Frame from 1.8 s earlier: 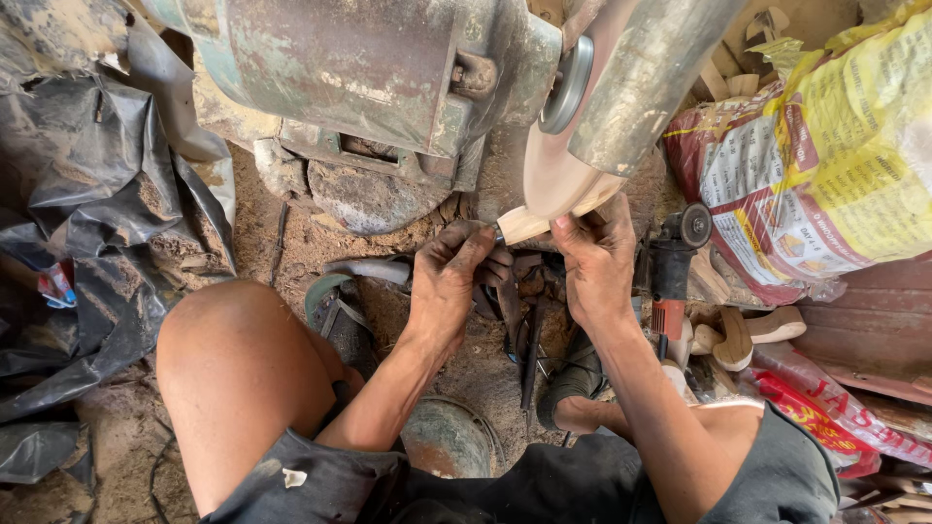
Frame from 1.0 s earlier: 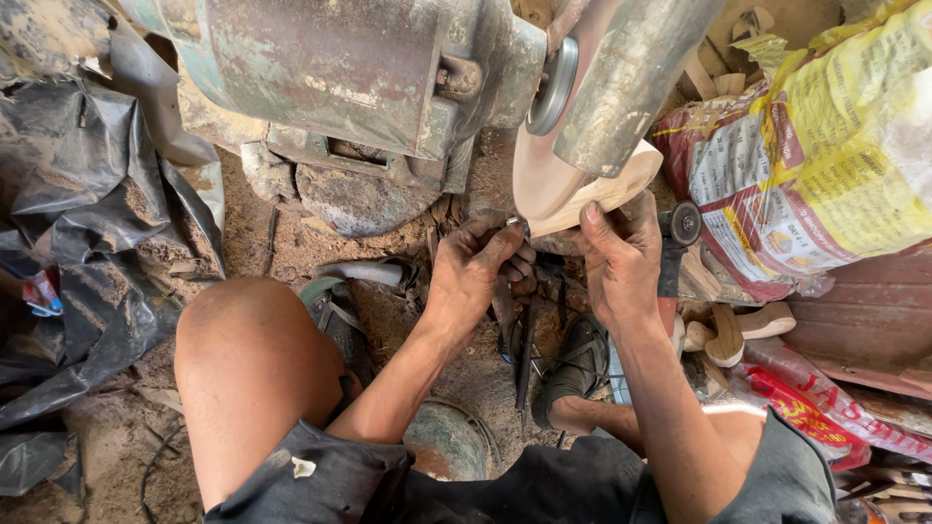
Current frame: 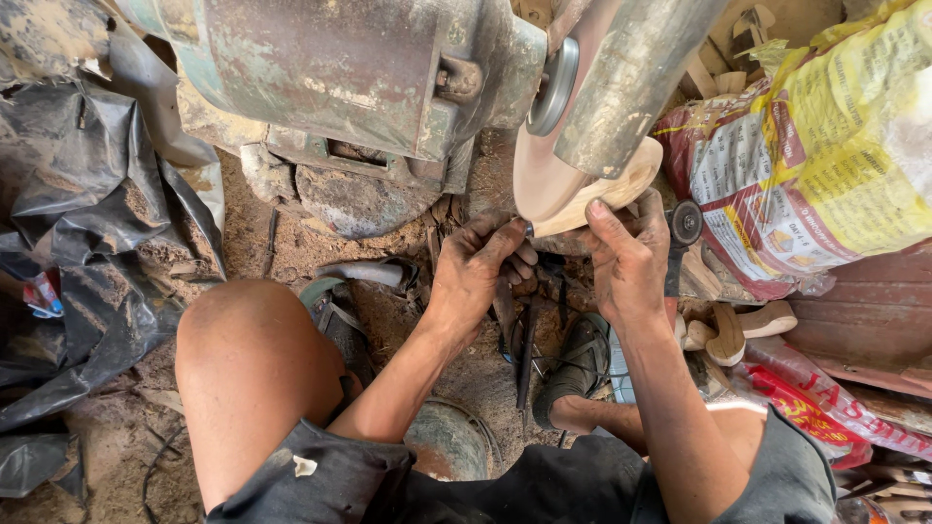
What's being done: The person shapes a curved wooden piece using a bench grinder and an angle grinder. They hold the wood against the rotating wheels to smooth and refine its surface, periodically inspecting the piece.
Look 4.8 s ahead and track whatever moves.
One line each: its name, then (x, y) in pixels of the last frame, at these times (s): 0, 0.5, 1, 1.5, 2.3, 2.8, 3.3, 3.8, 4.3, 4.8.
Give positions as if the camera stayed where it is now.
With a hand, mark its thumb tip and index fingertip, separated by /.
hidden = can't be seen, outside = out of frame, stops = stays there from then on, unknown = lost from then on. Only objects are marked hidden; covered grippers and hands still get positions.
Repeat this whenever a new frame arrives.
curved wooden handle with metal ferrule: (599, 194) (587, 200) (568, 212) (559, 214) (595, 194) (552, 216) (572, 212) (545, 221) (580, 204) (572, 213)
left hand: (517, 225)/(530, 228) (504, 228)/(516, 239) (495, 235)/(506, 241) (481, 232)/(493, 238) (512, 223)/(526, 230) (469, 241)/(484, 238) (493, 232)/(506, 234) (470, 235)/(481, 237) (501, 230)/(512, 229) (491, 245)/(499, 237)
right hand: (600, 206)/(611, 172) (582, 206)/(596, 180) (569, 213)/(580, 189) (558, 214)/(569, 187) (595, 206)/(609, 176) (548, 221)/(569, 194) (566, 230)/(585, 180) (543, 227)/(555, 185) (569, 221)/(590, 175) (563, 227)/(573, 187)

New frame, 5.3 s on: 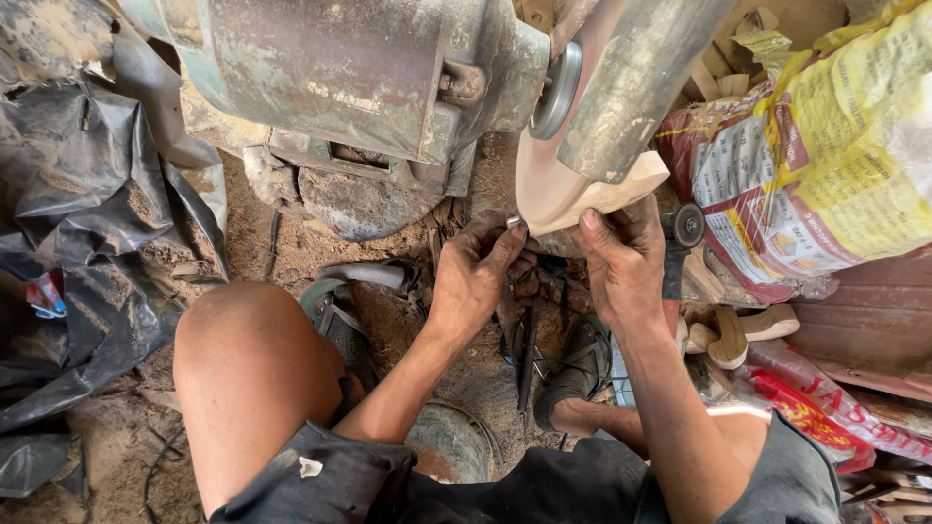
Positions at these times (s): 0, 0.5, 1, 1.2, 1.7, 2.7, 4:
curved wooden handle with metal ferrule: (600, 196) (579, 207) (593, 202) (600, 197) (579, 207) (592, 193) (599, 193)
left hand: (519, 231)/(522, 223) (499, 235)/(507, 229) (519, 241)/(519, 224) (521, 235)/(523, 221) (497, 241)/(500, 226) (537, 239)/(538, 227) (524, 235)/(531, 233)
right hand: (588, 213)/(605, 174) (566, 218)/(584, 173) (584, 220)/(591, 193) (589, 214)/(606, 175) (563, 221)/(579, 183) (596, 194)/(606, 155) (590, 205)/(614, 158)

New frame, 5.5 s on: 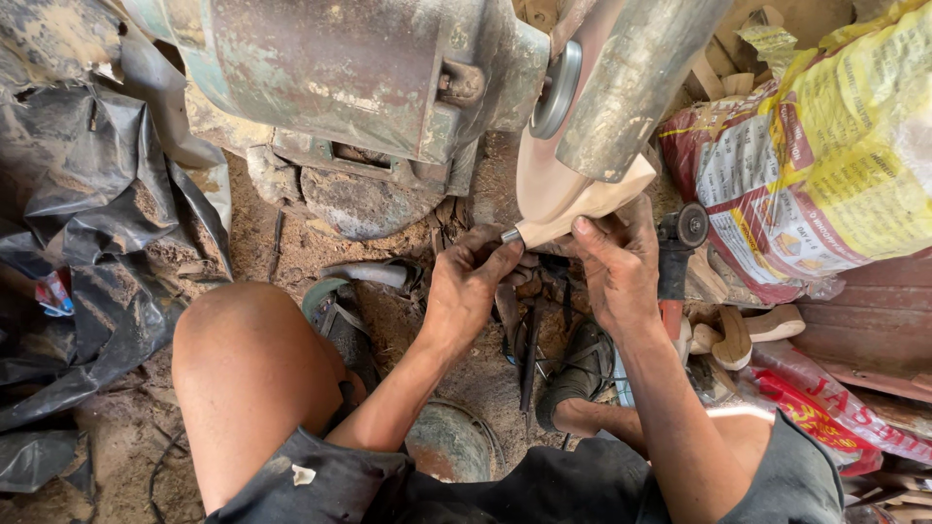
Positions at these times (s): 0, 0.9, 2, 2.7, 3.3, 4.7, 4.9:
curved wooden handle with metal ferrule: (588, 204) (572, 210) (602, 208) (542, 277) (558, 271) (533, 232) (536, 245)
left hand: (514, 248)/(519, 243) (499, 235)/(508, 234) (548, 285)/(539, 271) (487, 240)/(489, 217) (520, 274)/(514, 256) (499, 250)/(513, 236) (503, 273)/(518, 260)
right hand: (580, 223)/(598, 179) (564, 215)/(587, 180) (612, 238)/(617, 198) (557, 312)/(547, 269) (557, 288)/(550, 257) (556, 214)/(547, 182) (558, 233)/(546, 207)

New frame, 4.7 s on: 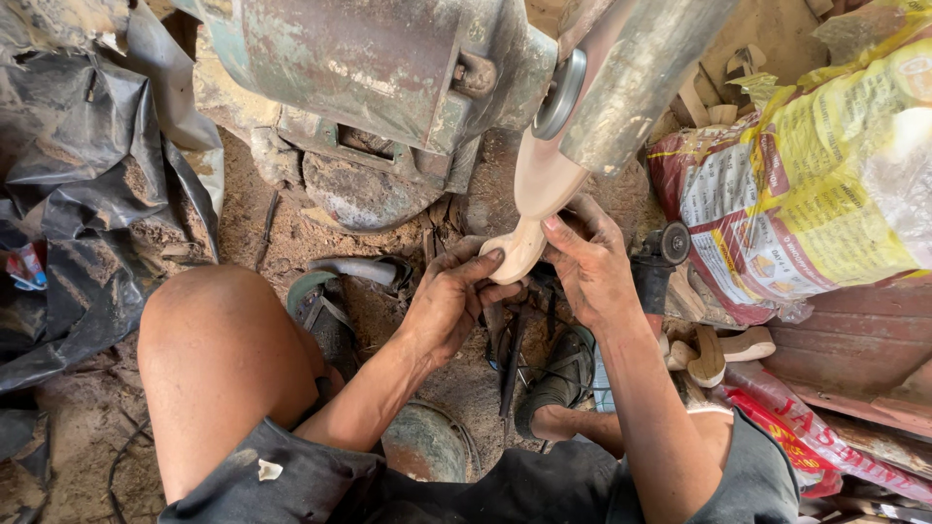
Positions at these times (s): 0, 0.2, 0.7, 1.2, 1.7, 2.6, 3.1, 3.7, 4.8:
left hand: (493, 252)/(507, 241) (495, 275)/(510, 264) (507, 241)/(524, 234) (489, 275)/(508, 267) (518, 247)/(524, 237) (506, 287)/(504, 270) (514, 250)/(514, 236) (496, 251)/(510, 245) (541, 267)/(499, 230)
right hand: (552, 220)/(544, 189) (552, 239)/(541, 213) (571, 203)/(553, 176) (547, 244)/(537, 216) (578, 213)/(559, 187) (560, 247)/(542, 220) (573, 206)/(551, 180) (563, 207)/(542, 190) (568, 201)/(543, 182)

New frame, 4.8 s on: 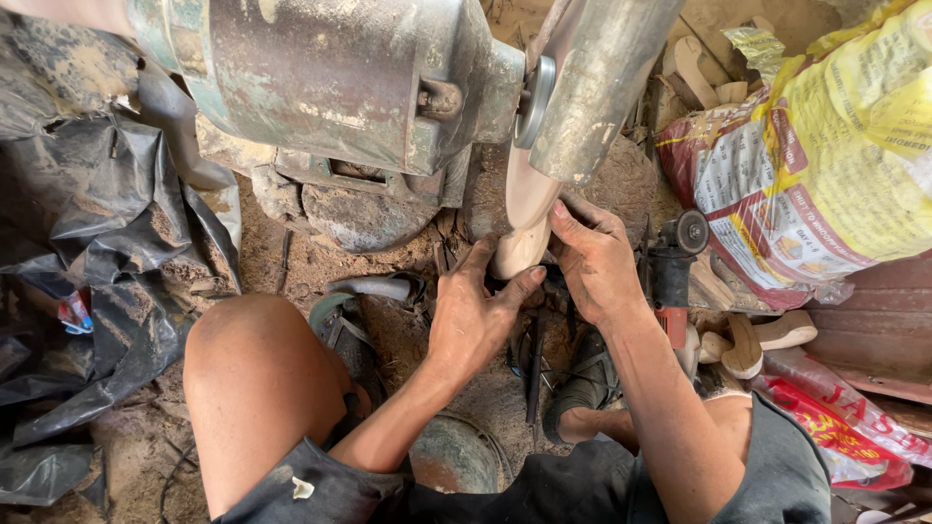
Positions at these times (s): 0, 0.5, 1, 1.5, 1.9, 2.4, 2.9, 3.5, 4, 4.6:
curved wooden handle with metal ferrule: (526, 242) (526, 248) (543, 240) (530, 240) (529, 245) (544, 236) (532, 241) (542, 240) (531, 243) (532, 242)
left hand: (540, 273)/(498, 239) (540, 278)/(502, 250) (546, 296)/(501, 255) (548, 269)/(505, 239) (546, 275)/(514, 251) (553, 282)/(505, 243) (550, 268)/(504, 245) (558, 283)/(510, 257) (550, 287)/(508, 257) (551, 278)/(507, 255)
right hand: (560, 204)/(536, 188) (553, 213)/(533, 199) (572, 225)/(550, 205) (568, 200)/(540, 183) (553, 210)/(537, 195) (571, 215)/(548, 196) (559, 197)/(535, 186) (564, 213)/(540, 205) (553, 221)/(532, 202) (554, 210)/(533, 193)

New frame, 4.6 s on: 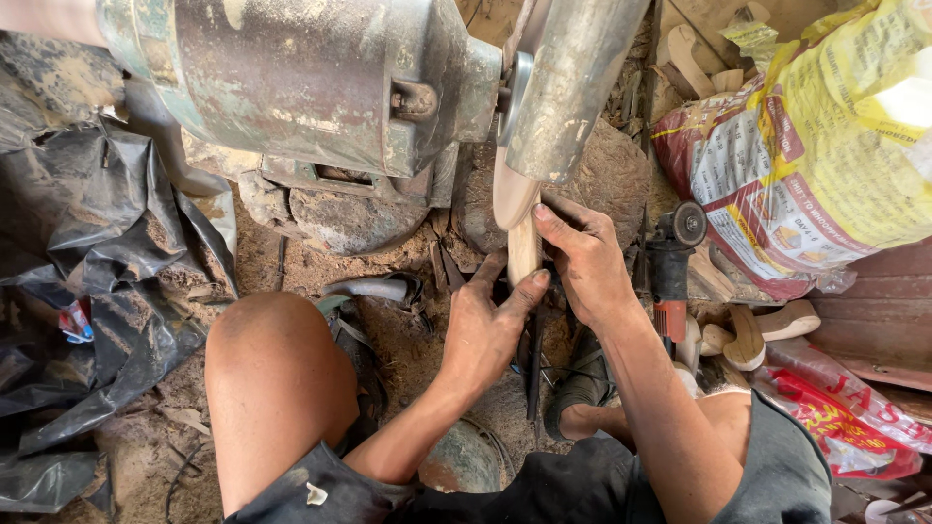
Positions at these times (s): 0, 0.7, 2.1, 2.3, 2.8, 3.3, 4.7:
curved wooden handle with metal ferrule: (523, 242) (530, 245) (552, 250) (566, 270) (581, 249) (567, 205) (536, 206)
left hand: (543, 277)/(500, 255) (549, 289)/(509, 261) (545, 298)/(527, 261) (486, 254)/(500, 255) (488, 263)/(504, 265) (520, 274)/(532, 264) (531, 235)/(537, 245)
right hand: (543, 209)/(524, 192) (554, 215)/(526, 206) (565, 245)/(545, 232) (585, 266)/(556, 260) (664, 225)/(596, 239) (578, 241)/(560, 218) (550, 187)/(537, 178)

